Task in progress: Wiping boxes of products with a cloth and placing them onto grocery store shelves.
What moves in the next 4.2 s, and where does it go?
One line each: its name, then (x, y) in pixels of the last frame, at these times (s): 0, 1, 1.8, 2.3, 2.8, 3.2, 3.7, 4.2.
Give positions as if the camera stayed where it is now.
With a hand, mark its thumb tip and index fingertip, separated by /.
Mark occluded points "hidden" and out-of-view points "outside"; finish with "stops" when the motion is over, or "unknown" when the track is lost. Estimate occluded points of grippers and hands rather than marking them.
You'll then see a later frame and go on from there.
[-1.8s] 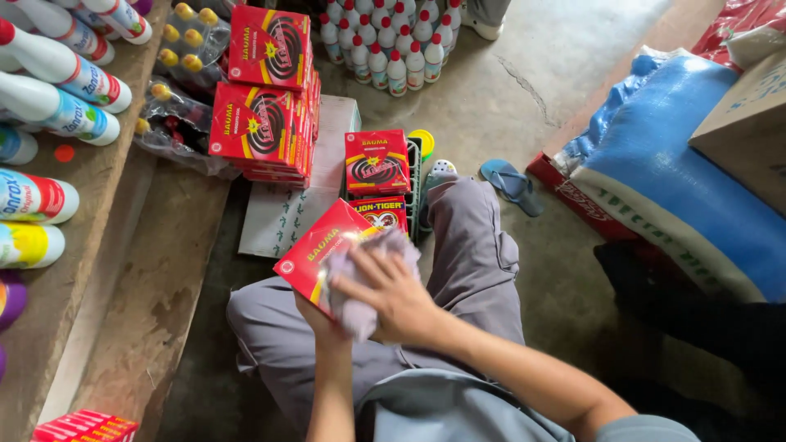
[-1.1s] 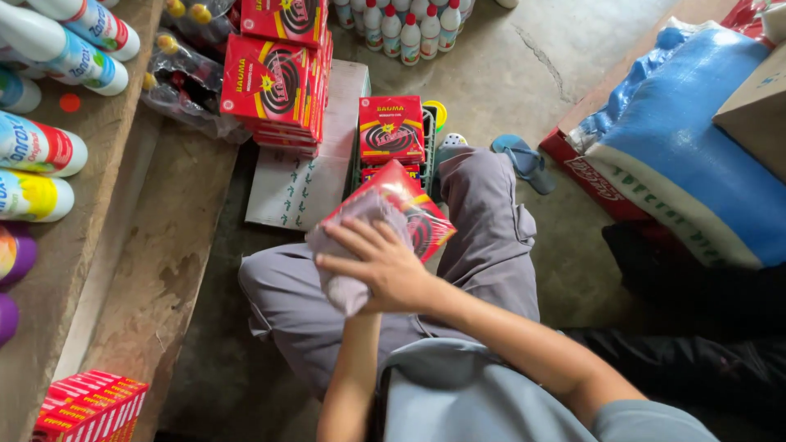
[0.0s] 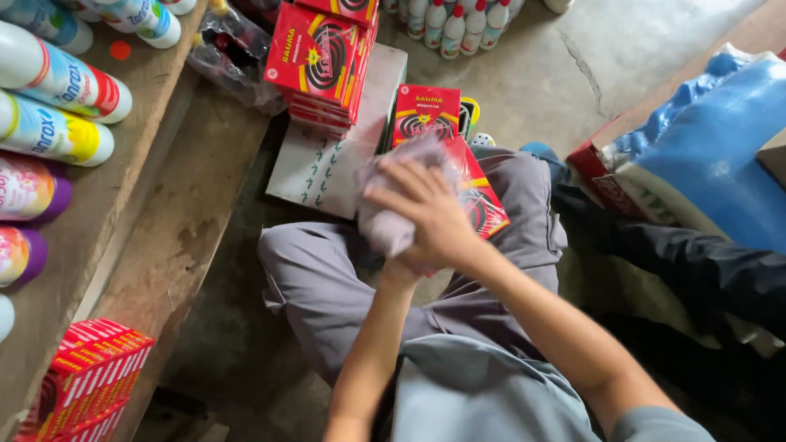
pale lilac cloth: (399, 196) (468, 195) (404, 207) (386, 219) (385, 242) (405, 156) (451, 205) (404, 256)
red Baoma mosquito coil box: (457, 196) (407, 214) (440, 230) (439, 209) (412, 195) (400, 224) (380, 197) (396, 204)
left hand: (369, 217)/(408, 188) (348, 217)/(387, 190) (373, 223)/(397, 192) (367, 239)/(365, 201) (362, 248)/(358, 215) (362, 212)/(387, 192) (342, 201)/(362, 182) (337, 230)/(385, 204)
right hand: (395, 254)/(372, 195) (446, 198)/(446, 179) (390, 248)/(377, 191) (383, 268)/(357, 209) (390, 295)/(355, 242) (396, 192)/(387, 145) (432, 198)/(426, 182) (404, 282)/(390, 245)

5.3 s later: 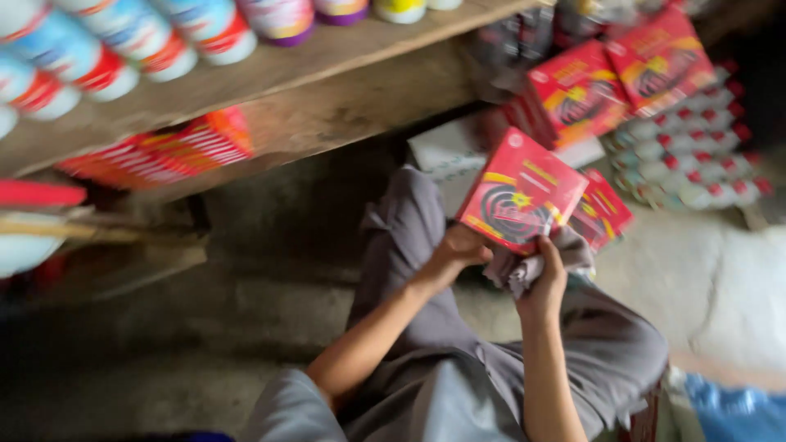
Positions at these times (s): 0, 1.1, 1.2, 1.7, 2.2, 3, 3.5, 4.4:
pale lilac cloth: (540, 260) (422, 274) (423, 274) (427, 273) (431, 274) (435, 283) (527, 344) (585, 380)
red Baoma mosquito coil box: (522, 193) (212, 160) (204, 159) (208, 154) (212, 148) (200, 151) hidden hidden
left hand: (483, 249)/(502, 221) (211, 160)/(219, 163) (204, 156)/(214, 161) (202, 143)/(217, 153) (205, 138)/(219, 143) (246, 157)/(256, 159) (498, 201)/(491, 205) (508, 250)/(490, 240)
right hand: (543, 241)/(538, 228) (422, 265)/(420, 255) (424, 265)/(422, 256) (430, 263)/(427, 254) (433, 261)/(428, 253) (453, 267)/(435, 263) (535, 344)/(536, 334) (608, 390)/(596, 372)

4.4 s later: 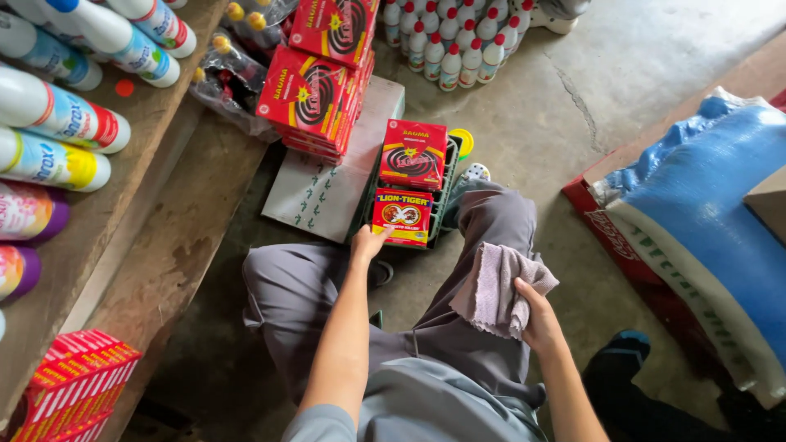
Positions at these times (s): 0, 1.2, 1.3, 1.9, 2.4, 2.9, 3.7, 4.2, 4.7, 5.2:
pale lilac cloth: (501, 287) (489, 283) (489, 282) (487, 289) (478, 272) (470, 237) (360, 258) (338, 273) (357, 290) (375, 270)
red Baoma mosquito coil box: (413, 153) (413, 153) (413, 153) (412, 142) (403, 150) (403, 237) (378, 303) (414, 275) (407, 269) (330, 266)
left hand: (392, 229)/(376, 231) (367, 182)/(358, 182) (375, 168)/(365, 167) (402, 156)/(382, 161) (386, 168)/(384, 160) (357, 240)/(403, 227) (344, 276)/(369, 259) (347, 307)/(357, 276) (349, 300)/(364, 268) (315, 265)/(350, 242)
right hand: (519, 281)/(505, 272) (510, 273)/(494, 268) (511, 273)/(495, 267) (509, 279)/(495, 273) (496, 263)/(482, 256) (464, 211)/(445, 208) (345, 296)/(340, 248) (348, 319)/(322, 270) (360, 336)/(341, 289) (373, 308)/(368, 273)

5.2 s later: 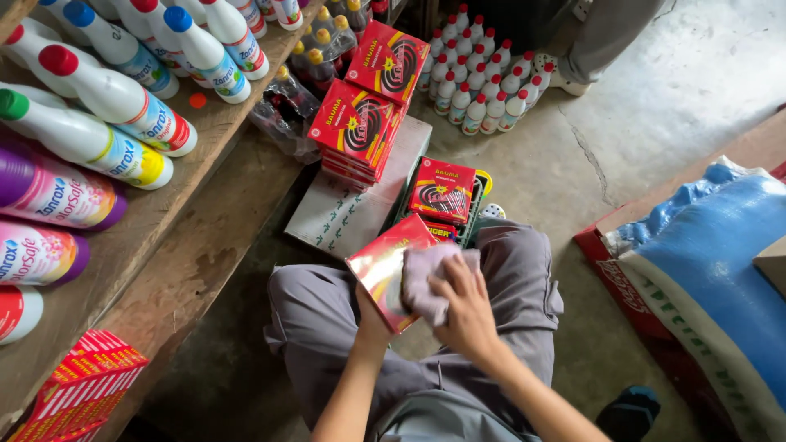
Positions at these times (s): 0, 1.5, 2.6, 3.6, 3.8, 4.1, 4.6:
pale lilac cloth: (435, 277) (461, 264) (433, 241) (392, 274) (420, 227) (449, 234) (481, 274)
red Baoma mosquito coil box: (393, 270) (411, 277) (374, 247) (445, 268) (423, 291) (422, 283) (409, 254)
left hand: (369, 271)/(404, 252) (356, 266)/(409, 249) (370, 275)/(393, 246) (380, 292)/(390, 260) (392, 279)/(405, 252) (387, 266)/(417, 245) (385, 258)/(400, 237)
right hand: (430, 315)/(430, 279) (443, 262)/(442, 253) (415, 273)/(424, 226) (389, 323)/(375, 267) (403, 254)/(407, 214) (436, 240)/(451, 211) (470, 263)/(464, 255)

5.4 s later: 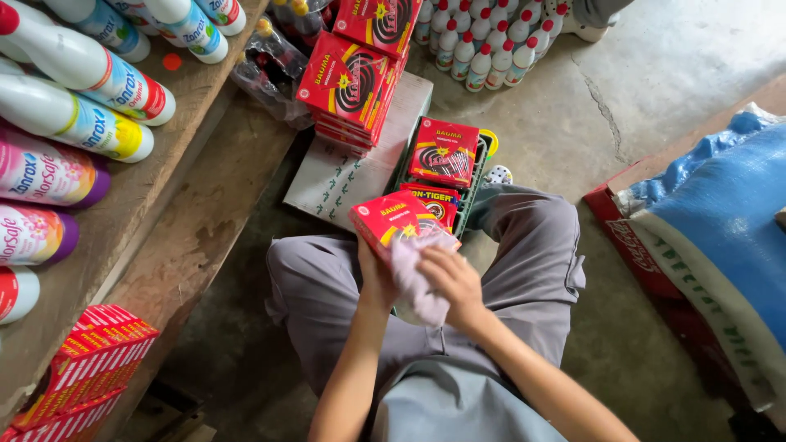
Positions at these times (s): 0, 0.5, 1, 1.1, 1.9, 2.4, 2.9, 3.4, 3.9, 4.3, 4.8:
pale lilac cloth: (420, 276) (403, 223) (392, 242) (401, 224) (442, 248) (370, 227) (313, 282) (326, 329) (349, 316) (356, 318) (379, 285)
red Baoma mosquito coil box: (399, 230) (416, 257) (439, 245) (434, 256) (378, 237) (327, 258) (244, 313) (128, 377) (123, 371) (138, 367) (115, 363)
left hand: (363, 240)/(392, 219) (361, 243)/(390, 219) (373, 256)/(390, 225) (377, 245)/(401, 223) (325, 238)/(360, 217) (294, 268)/(310, 248) (266, 335)/(257, 322) (140, 381)/(136, 376) (113, 365)/(115, 385) (131, 362)/(124, 379) (169, 348)/(171, 348)
right hand: (424, 280)/(424, 257) (387, 261)/(385, 211) (390, 289)/(373, 235) (388, 260)/(383, 210) (426, 250)/(426, 241) (351, 233)/(348, 217) (301, 290)/(296, 277) (325, 331)/(318, 319) (347, 316)/(340, 305) (352, 318)/(343, 302) (390, 270)/(379, 274)

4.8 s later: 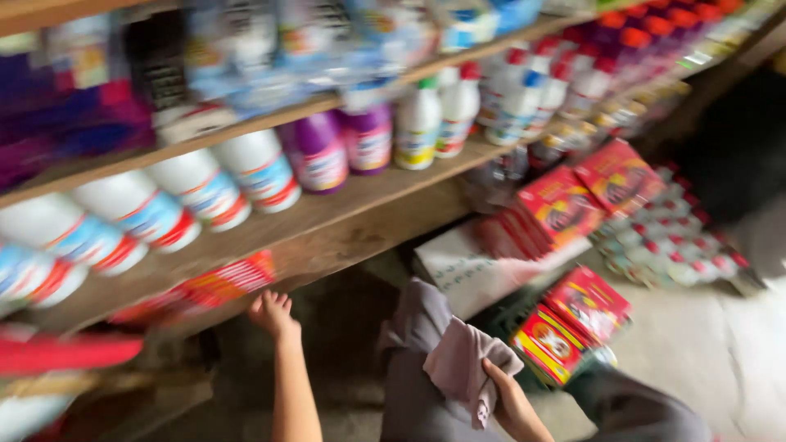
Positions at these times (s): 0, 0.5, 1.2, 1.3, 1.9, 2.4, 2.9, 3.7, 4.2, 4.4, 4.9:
pale lilac cloth: (469, 366) (639, 414) (626, 403) (626, 403) (625, 388) (636, 346) (623, 323) (606, 343) (628, 308) (573, 334) (609, 317)
red Baoma mosquito coil box: (588, 304) (588, 304) (581, 288) (581, 289) (615, 283) (608, 326) (577, 337) (556, 307) (568, 323) (570, 301) (555, 311)
left hand: (266, 290)/(264, 292) (477, 291)/(476, 289) (570, 283)/(547, 264) (569, 285)/(546, 270) (597, 280)/(593, 271) (573, 308)/(601, 323) (549, 302)/(580, 317) (519, 289)/(552, 294) (531, 296)/(564, 300) (521, 282)/(561, 292) (523, 294)/(563, 298)
right hand: (490, 360)/(472, 356) (646, 417)/(651, 403) (643, 411)/(634, 399) (644, 412)/(633, 400) (642, 399)/(628, 386) (620, 359)/(650, 337) (588, 335)/(619, 298) (571, 357)/(610, 321) (586, 323)/(610, 295) (548, 358)/(574, 312) (582, 339)/(615, 303)

